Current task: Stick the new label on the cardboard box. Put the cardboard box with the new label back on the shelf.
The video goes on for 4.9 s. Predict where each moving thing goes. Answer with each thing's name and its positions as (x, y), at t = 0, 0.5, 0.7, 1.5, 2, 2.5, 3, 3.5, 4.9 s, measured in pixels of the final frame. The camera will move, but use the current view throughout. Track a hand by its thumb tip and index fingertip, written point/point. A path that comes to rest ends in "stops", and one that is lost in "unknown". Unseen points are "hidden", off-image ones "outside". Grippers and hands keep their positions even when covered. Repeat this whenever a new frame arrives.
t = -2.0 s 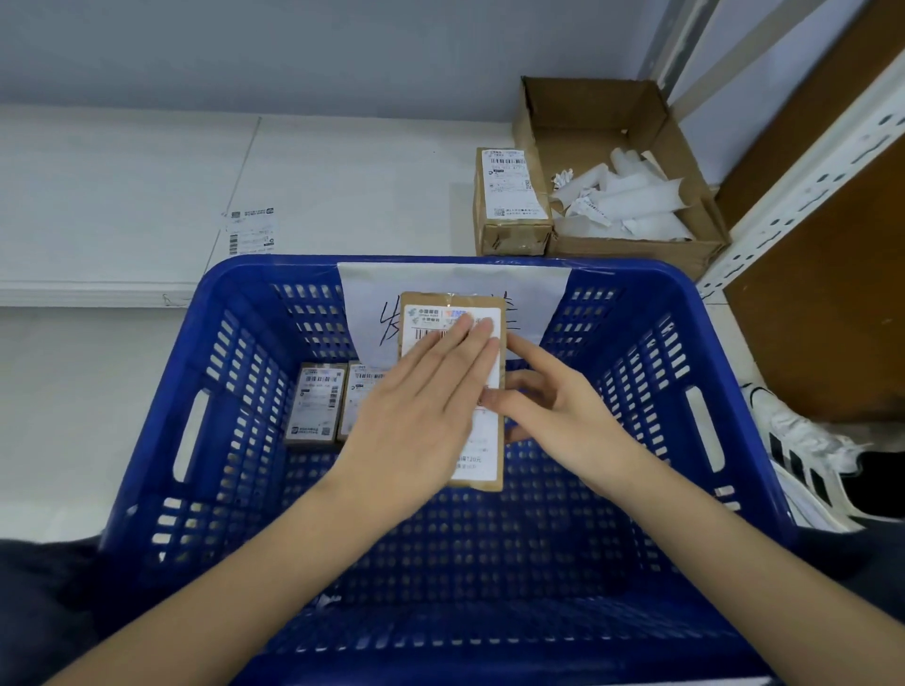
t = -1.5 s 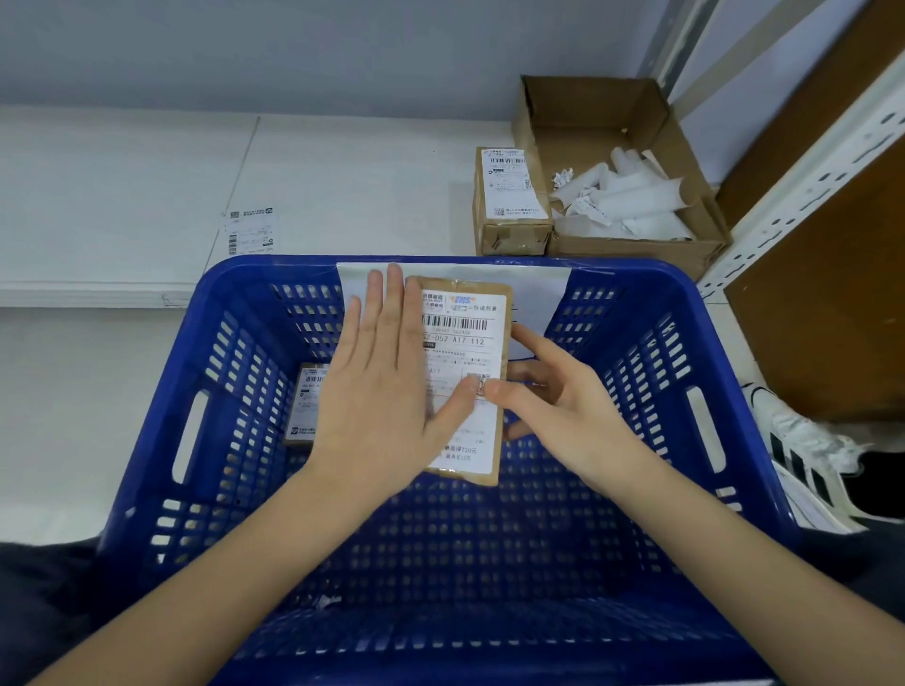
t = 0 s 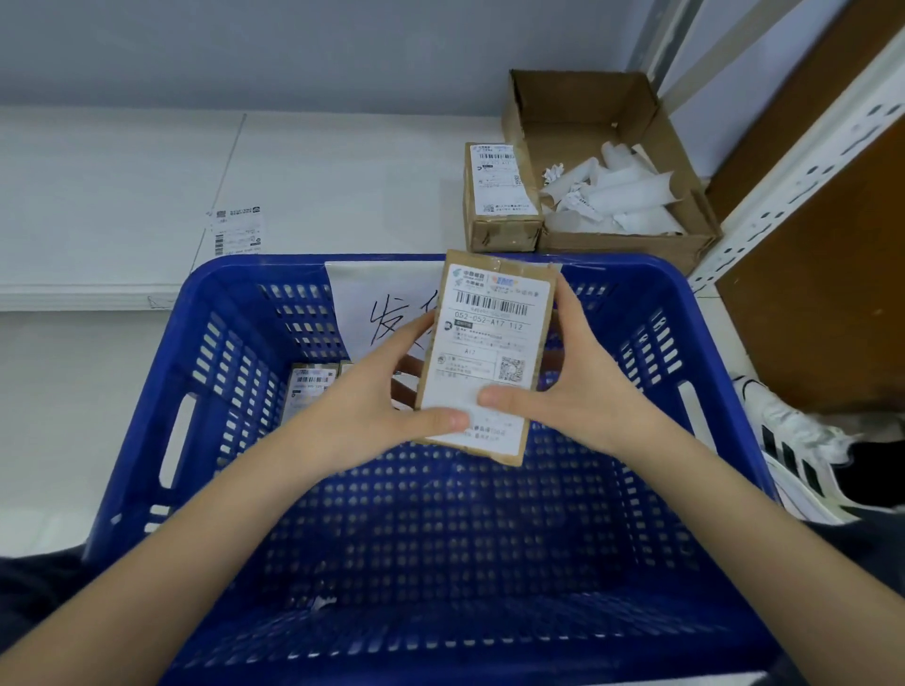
small cardboard box with white shipping label: (488, 358) (498, 385) (494, 379) (457, 370) (469, 352) (435, 349) (372, 223) (354, 175) (360, 206)
small taped cardboard box with yellow sticker: (502, 188) (502, 188) (502, 188) (502, 188) (502, 188) (502, 188) (502, 188) (490, 183) (460, 182)
white paper shipping label: (499, 178) (499, 178) (499, 178) (499, 178) (499, 178) (499, 178) (499, 178) (482, 159) (458, 167)
left hand: (471, 422)/(448, 307) (480, 448)/(468, 328) (476, 437)/(459, 318) (474, 366)/(434, 275) (473, 372)/(416, 257) (492, 383)/(386, 271) (417, 258)/(322, 164) (385, 193)/(322, 132) (399, 215)/(355, 162)
right hand: (477, 387)/(535, 267) (553, 299)/(554, 326) (562, 294)/(541, 308) (478, 363)/(484, 300) (488, 349)/(505, 296) (455, 346)/(483, 310) (478, 199)/(489, 189) (456, 183)/(488, 155) (439, 202)/(471, 156)

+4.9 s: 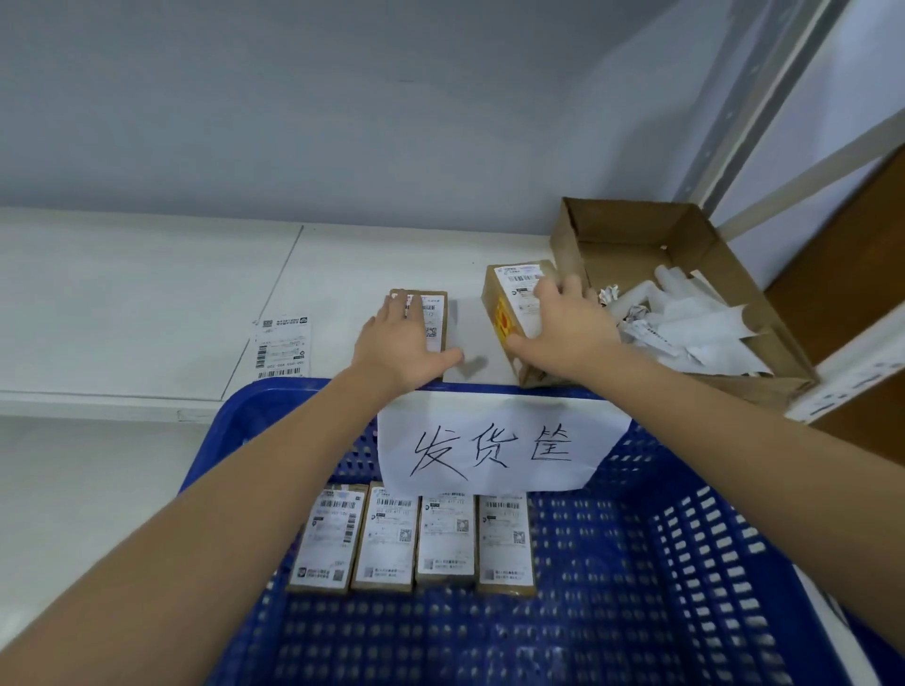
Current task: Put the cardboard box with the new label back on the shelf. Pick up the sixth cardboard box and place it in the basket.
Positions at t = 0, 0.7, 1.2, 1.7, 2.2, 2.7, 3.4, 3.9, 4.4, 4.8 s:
small cardboard box with white shipping label: (417, 331) (421, 352) stops
small taped cardboard box with yellow sticker: (526, 311) (590, 547) (595, 648) (581, 645) (579, 646) (586, 641) (602, 650) (606, 642) (597, 648) (603, 651)
white paper shipping label: (525, 297) (586, 551) (586, 657) (577, 651) (571, 647) (602, 638) (631, 639) (633, 622) (631, 630) (640, 634)
left hand: (459, 343)/(415, 285) (521, 610)/(529, 405) outside/(525, 524) outside/(510, 562) outside/(514, 565) outside/(521, 556) outside/(562, 571) outside/(568, 554) outside/(562, 571) outside/(568, 560)
right hand: (504, 334)/(539, 286) (632, 656)/(587, 523) outside/(555, 685) outside/(559, 680) outside outside outside (579, 658)/outside (558, 668)/outside (587, 650)/outside

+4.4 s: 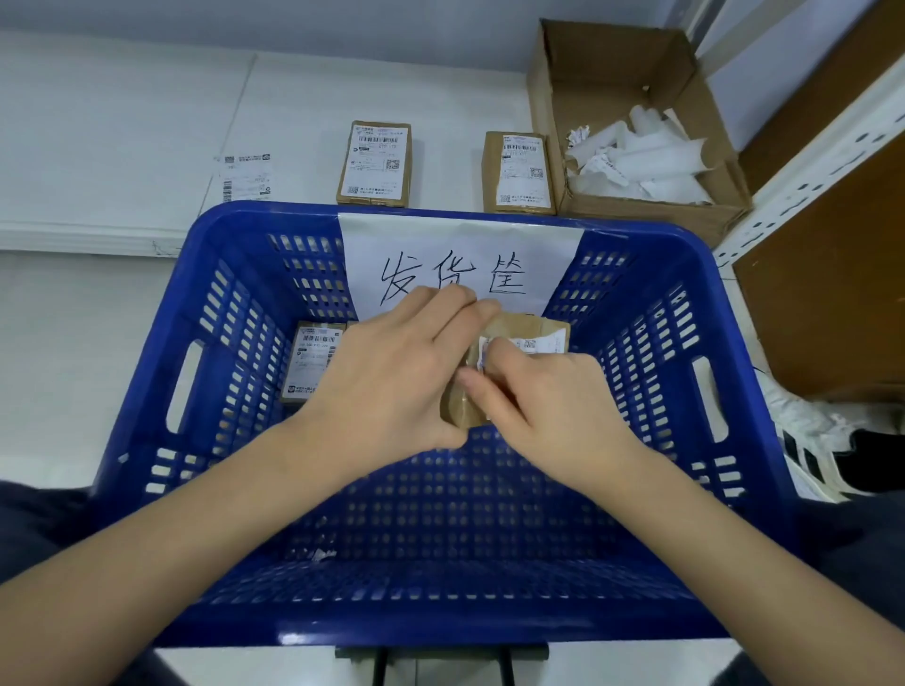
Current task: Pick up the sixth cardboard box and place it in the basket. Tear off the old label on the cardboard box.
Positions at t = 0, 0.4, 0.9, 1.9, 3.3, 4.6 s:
small taped cardboard box with yellow sticker: (503, 368) (504, 363) (508, 371) (511, 343) (494, 335) (488, 335)
left hand: (450, 434)/(481, 318) (464, 423)/(485, 304) (454, 438)/(482, 319) (475, 407)/(482, 275) (487, 395)/(491, 290) (464, 394)/(476, 334)
right hand: (465, 361)/(502, 388) (486, 348)/(507, 378) (469, 364)/(511, 389) (519, 318)/(543, 365) (540, 301)/(536, 329) (518, 330)/(507, 330)

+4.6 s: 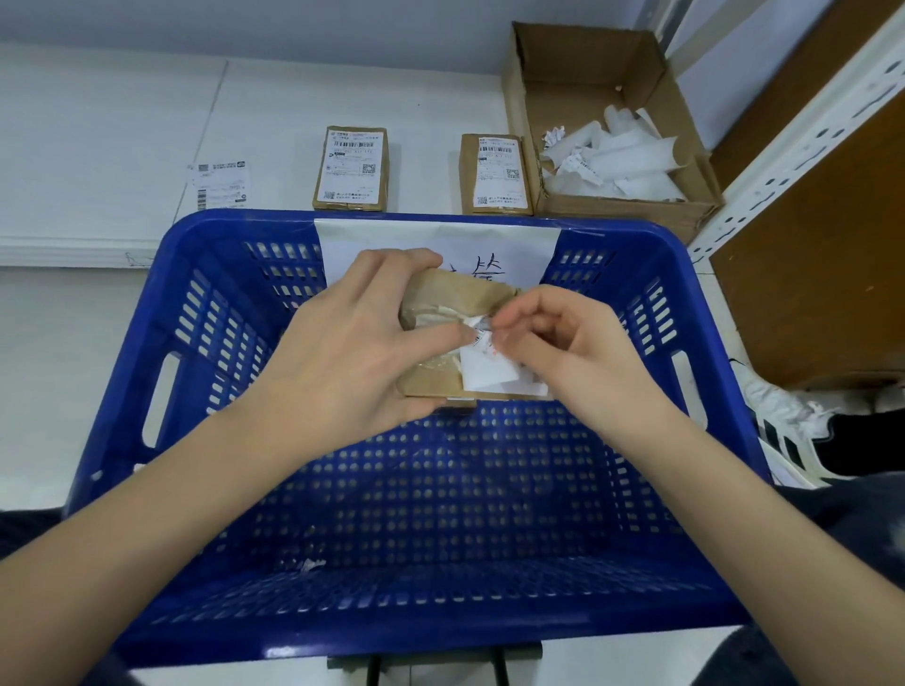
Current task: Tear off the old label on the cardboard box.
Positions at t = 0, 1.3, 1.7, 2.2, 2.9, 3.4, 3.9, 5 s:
small taped cardboard box with yellow sticker: (464, 337) (464, 331) (462, 324) (447, 329) (455, 338) (471, 331) (460, 317) (447, 328)
white paper shipping label: (492, 356) (481, 347) (486, 333) (478, 322) (479, 338) (513, 330) (524, 312) (488, 311)
left hand: (442, 396)/(453, 336) (424, 391)/(444, 331) (428, 383)/(452, 300) (428, 390)/(425, 326) (432, 403)/(433, 309) (471, 393)/(433, 266) (441, 384)/(406, 243) (442, 390)/(460, 319)
right hand: (492, 331)/(482, 331) (472, 357)/(491, 332) (474, 342)/(485, 336) (472, 335)/(468, 363) (461, 336)/(474, 343) (496, 323)/(505, 328) (546, 293)/(550, 299) (516, 310)/(518, 294)

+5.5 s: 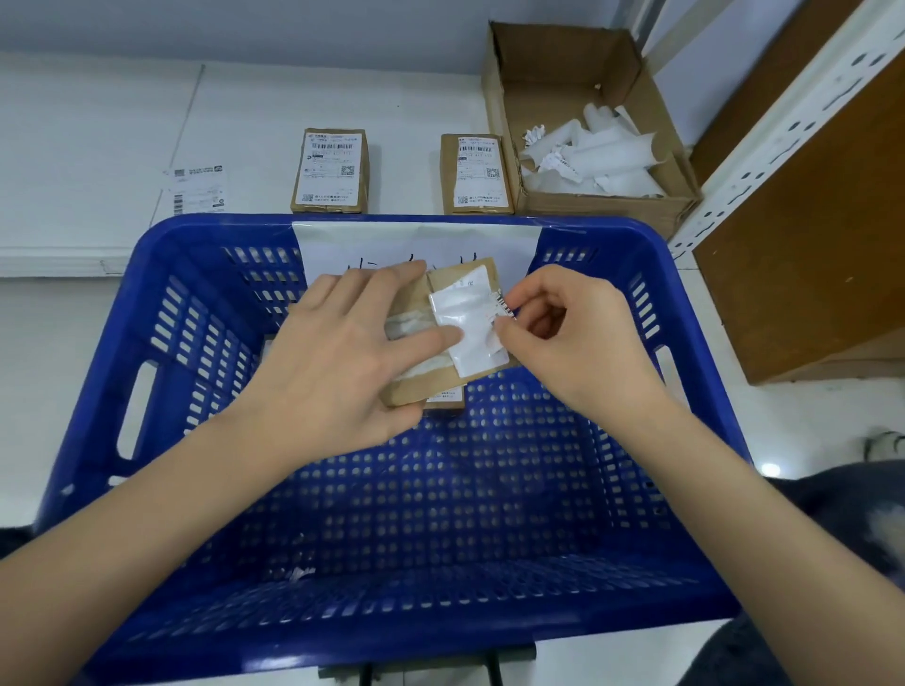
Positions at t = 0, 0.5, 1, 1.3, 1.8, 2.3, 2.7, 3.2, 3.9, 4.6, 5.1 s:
left hand: (421, 394)/(441, 324) (399, 391)/(440, 335) (393, 397)/(433, 328) (396, 395)/(431, 319) (397, 402)/(434, 330) (394, 400)/(430, 332) (393, 419)/(434, 343) (399, 415)/(441, 344) (402, 405)/(434, 326) (408, 412)/(423, 342) (424, 393)/(418, 332)
right hand: (497, 316)/(500, 307) (469, 305)/(495, 329) (470, 300)/(488, 342) (500, 288)/(472, 325) (467, 325)/(466, 320) (472, 321)/(467, 321) (482, 339)/(478, 333) (479, 326)/(484, 343) (462, 335)/(462, 326) (457, 338)/(463, 342) (476, 327)/(483, 338)

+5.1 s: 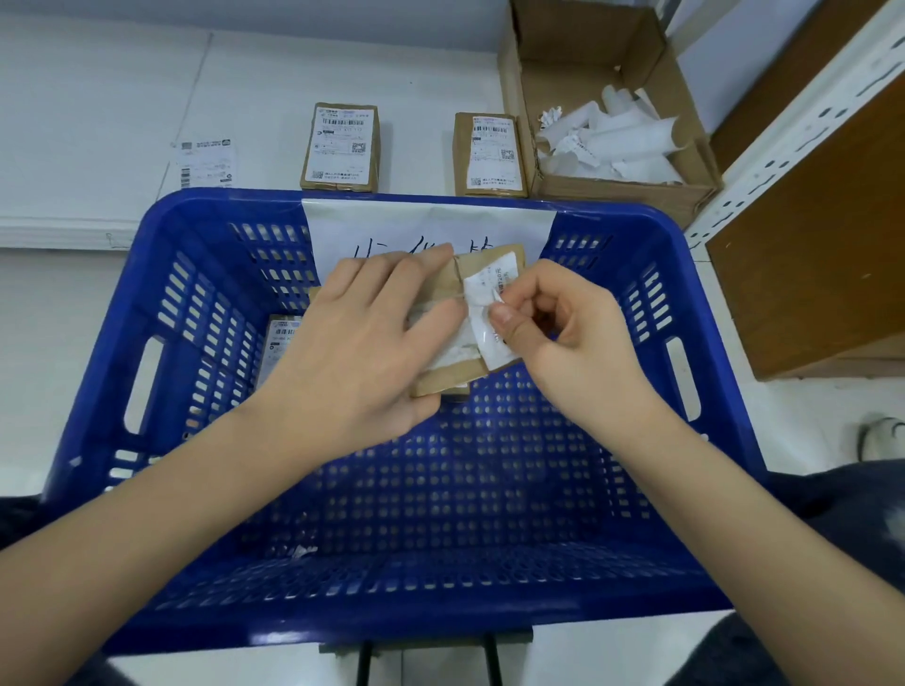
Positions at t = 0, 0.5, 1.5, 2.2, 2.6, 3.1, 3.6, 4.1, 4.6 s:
white paper shipping label: (492, 311) (506, 303) (504, 312) (493, 303) (487, 312) (501, 326) stops
left hand: (435, 376)/(431, 313) (439, 371)/(434, 298) (427, 385)/(473, 299) (415, 382)/(442, 304) (420, 385)/(447, 309) (409, 402)/(461, 313) (408, 402)/(456, 319) (417, 399)/(469, 308) (413, 396)/(463, 307)
right hand: (490, 310)/(498, 321) (523, 295)/(525, 301) (555, 312)/(551, 306) (523, 277)/(506, 279) (499, 306)/(486, 300) (498, 314)/(508, 315) (499, 306)/(490, 304) (512, 295)/(504, 306) (504, 303)/(508, 318)

